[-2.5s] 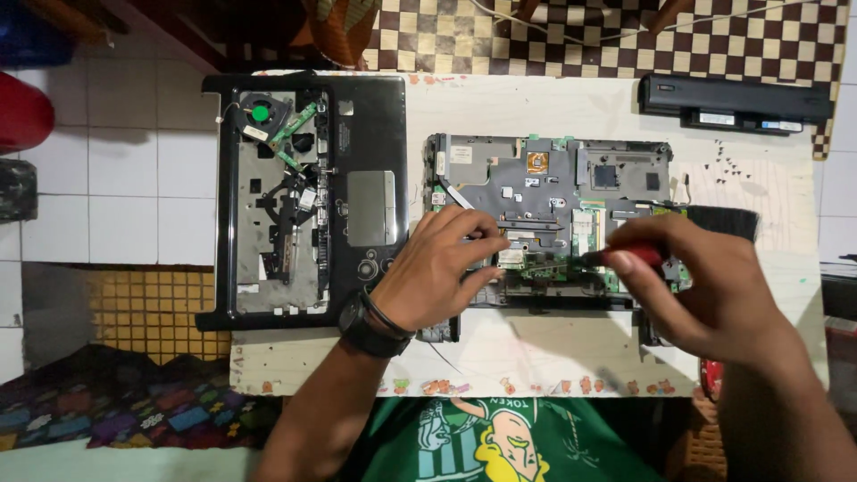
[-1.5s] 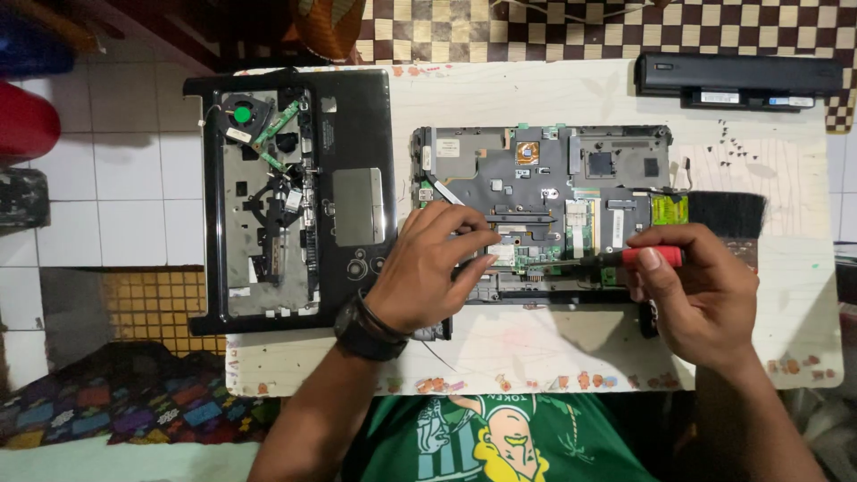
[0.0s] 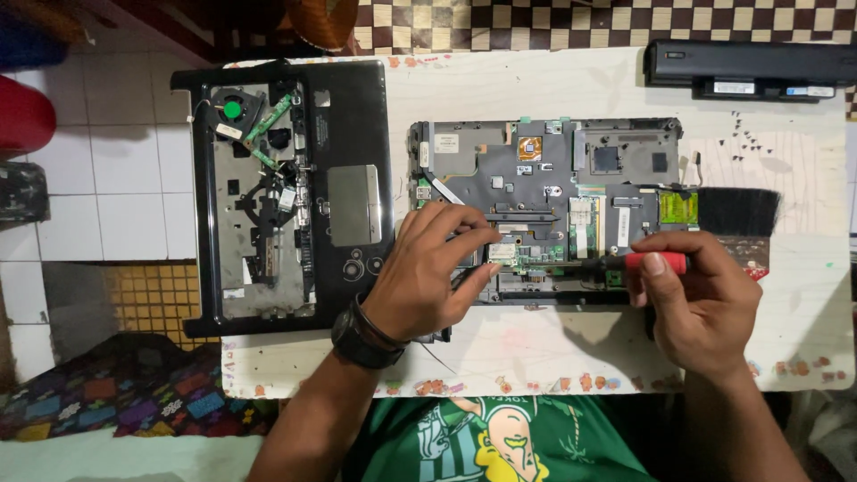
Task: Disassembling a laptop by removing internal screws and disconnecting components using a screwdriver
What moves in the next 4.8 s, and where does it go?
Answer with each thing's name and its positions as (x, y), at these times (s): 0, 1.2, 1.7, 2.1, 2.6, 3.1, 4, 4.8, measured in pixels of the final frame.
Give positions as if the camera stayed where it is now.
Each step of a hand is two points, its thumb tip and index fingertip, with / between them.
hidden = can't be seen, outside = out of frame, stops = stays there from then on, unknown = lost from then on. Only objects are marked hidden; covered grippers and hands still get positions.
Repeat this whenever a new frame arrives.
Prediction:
red and black screwdriver: (613, 264) outside outside outside (851, 178) (852, 176) outside outside
left hand: (497, 265)/(496, 240) (614, 243)/(588, 250) (694, 155)/(722, 156) (739, 144)/(742, 132) (600, 129)/(594, 119) (592, 152)/(585, 142) (750, 148)/(742, 147) (723, 150)/(717, 152)
right hand: (651, 257)/(642, 248) outside outside outside outside outside outside outside

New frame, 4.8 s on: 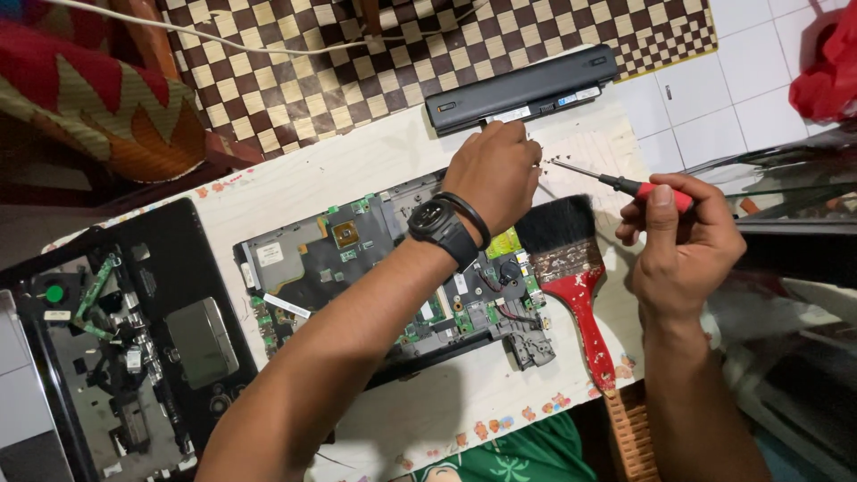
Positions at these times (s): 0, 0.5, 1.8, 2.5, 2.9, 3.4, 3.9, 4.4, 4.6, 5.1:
red and black screwdriver: (628, 186) (626, 195) (510, 436) (495, 438) (503, 423) (406, 383) (374, 380) (352, 385) (351, 384) (365, 379)
tiny black screw: hidden (541, 172) (374, 405) (385, 395) (395, 388) hidden hidden hidden hidden hidden
left hand: (531, 168)/(530, 169) (546, 198)/(537, 169) (370, 416)/(377, 405) (375, 401)/(384, 389) (349, 433)/(367, 419) (336, 358)/(334, 348) (333, 356)/(333, 348) (331, 358)/(330, 348) (331, 360)/(331, 349) (339, 374)/(331, 347)
right hand: (664, 184)/(657, 180) (665, 193)/(655, 191) outside/(552, 425) (512, 477)/(516, 445) (536, 456)/(534, 411) (425, 406)/(428, 373) (385, 399)/(380, 374) (363, 403)/(355, 384) (362, 404)/(351, 383) (342, 378)/(411, 395)

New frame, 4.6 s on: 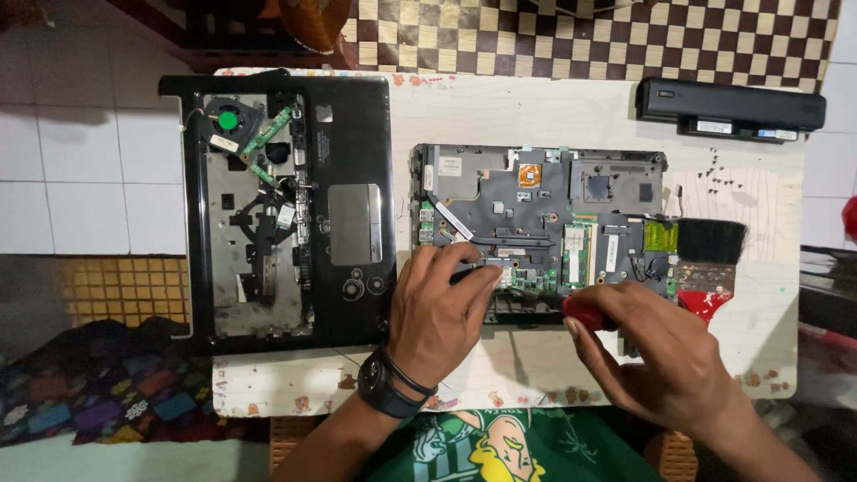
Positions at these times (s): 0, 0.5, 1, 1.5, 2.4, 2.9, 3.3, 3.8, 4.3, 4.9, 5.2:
red and black screwdriver: (565, 305) (549, 307) (544, 292) (545, 291) (545, 304) (552, 309) (557, 313) (547, 313) (552, 309) (547, 310) (545, 308)
left hand: (491, 280)/(496, 270) (496, 295)/(498, 268) (498, 289)/(535, 279) (503, 301)/(555, 249) (558, 337)/(589, 260) (565, 345)/(591, 259) (570, 348)/(595, 256) (545, 329)/(587, 239) (566, 337)/(592, 240) (557, 334)/(597, 237) (556, 332)/(597, 237)
right hand: (570, 326)/(571, 304) (522, 299)/(600, 334) (562, 315)/(543, 278) (561, 328)/(538, 264) (531, 325)/(587, 316) (536, 335)/(576, 299) (539, 344)/(569, 301) (565, 333)/(557, 310) (529, 326)/(565, 308) (553, 323)/(574, 317) (555, 329)/(565, 311)

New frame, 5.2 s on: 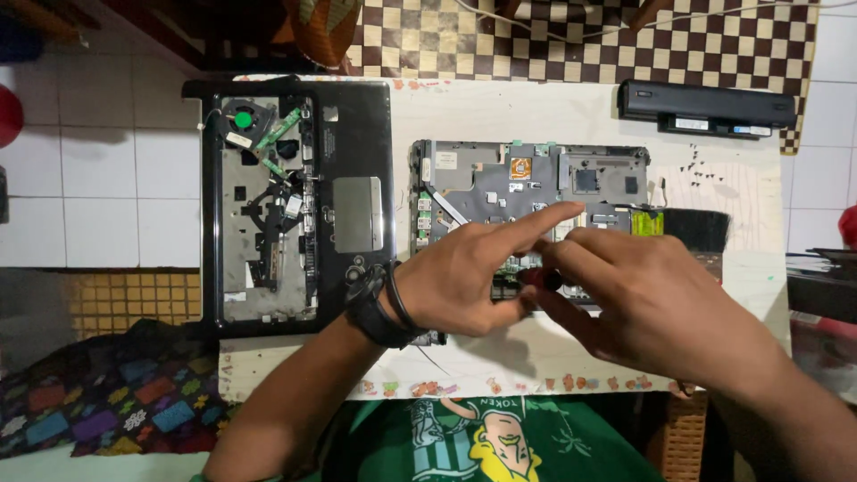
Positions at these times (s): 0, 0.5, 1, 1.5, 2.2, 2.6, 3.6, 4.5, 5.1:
red and black screwdriver: (533, 277) (539, 277) (535, 282) (536, 280) (543, 278) (534, 273) (517, 277) (538, 274) (568, 282)
left hand: (545, 300)/(577, 207) (557, 308)/(578, 211) (523, 304)/(579, 210) (546, 303)/(573, 210) (493, 272)/(510, 244) (479, 271)/(485, 269) (476, 277)/(491, 270) (485, 277)/(495, 241) (490, 279)/(492, 255)
right hand: (543, 297)/(552, 279) (519, 303)/(578, 295) (551, 301)/(530, 283) (530, 293)/(575, 287) (543, 291)/(557, 277) (540, 281)/(542, 270) (508, 289)/(505, 241) (537, 286)/(542, 260) (581, 290)/(586, 276)

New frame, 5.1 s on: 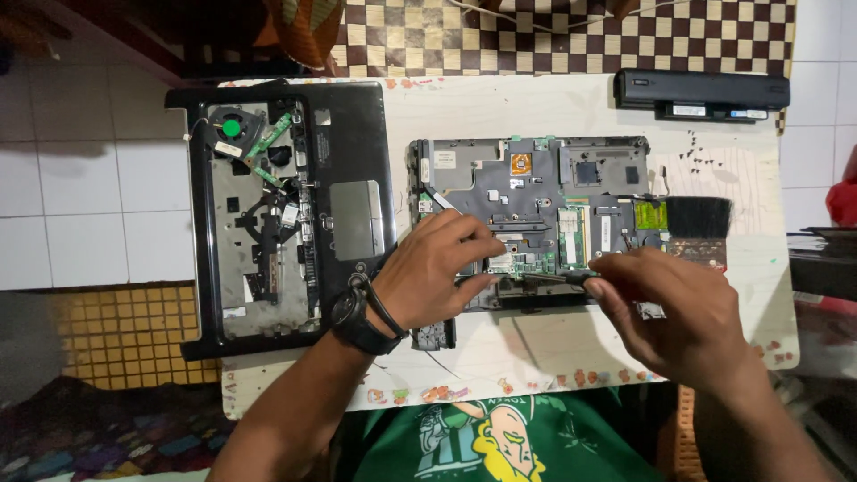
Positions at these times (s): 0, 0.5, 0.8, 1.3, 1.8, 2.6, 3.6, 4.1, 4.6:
red and black screwdriver: (578, 280) (601, 267) (589, 252) (583, 250) (584, 250) (584, 256) (573, 270) (558, 274) (561, 276)
left hand: (496, 280)/(497, 256) (498, 270)/(498, 261) (497, 280)/(488, 280) (496, 254)/(502, 245) (490, 255)/(499, 249) (482, 243)/(485, 237) stops
right hand: (593, 288)/(597, 273) (626, 260)/(617, 252) (608, 248)/(597, 243) (611, 247)/(598, 243) (608, 246)/(598, 242) (609, 247)/(599, 242) (583, 270)/(581, 261) (559, 294)/(567, 267) (553, 290)/(561, 267)

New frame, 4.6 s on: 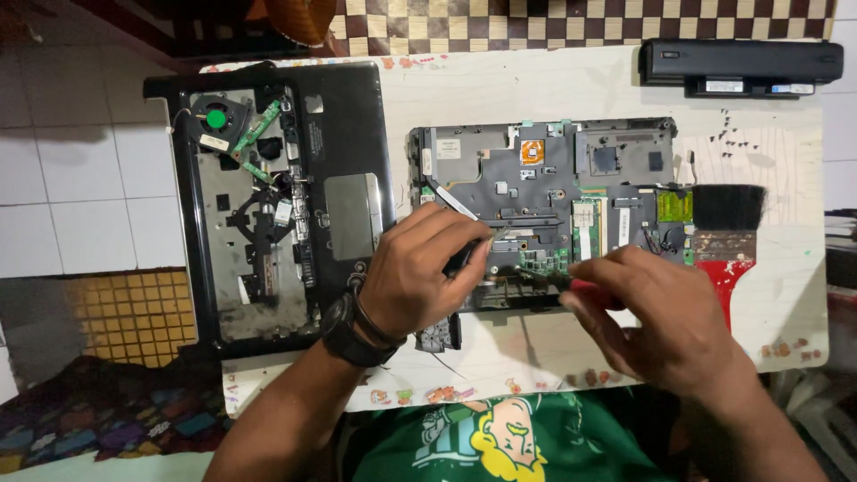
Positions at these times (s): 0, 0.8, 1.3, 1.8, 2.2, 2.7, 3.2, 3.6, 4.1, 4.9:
red and black screwdriver: (574, 284) (570, 284) (573, 282) (643, 275) (661, 262) (623, 259) (617, 260) stops
left hand: (489, 244)/(487, 238) (490, 244)/(485, 239) (489, 244)/(484, 239) (495, 250)/(494, 244) (493, 261)/(501, 270) (499, 272)/(503, 256) (498, 261)/(497, 254) (498, 263)/(499, 244) (500, 267)/(499, 239) (499, 271)/(494, 255)
right hand: (566, 297)/(576, 274) (590, 314)/(563, 248) (564, 292)/(576, 265) (697, 256)/(681, 238) (729, 241)/(698, 234) (676, 236)/(653, 233) (668, 237)/(648, 232) stops

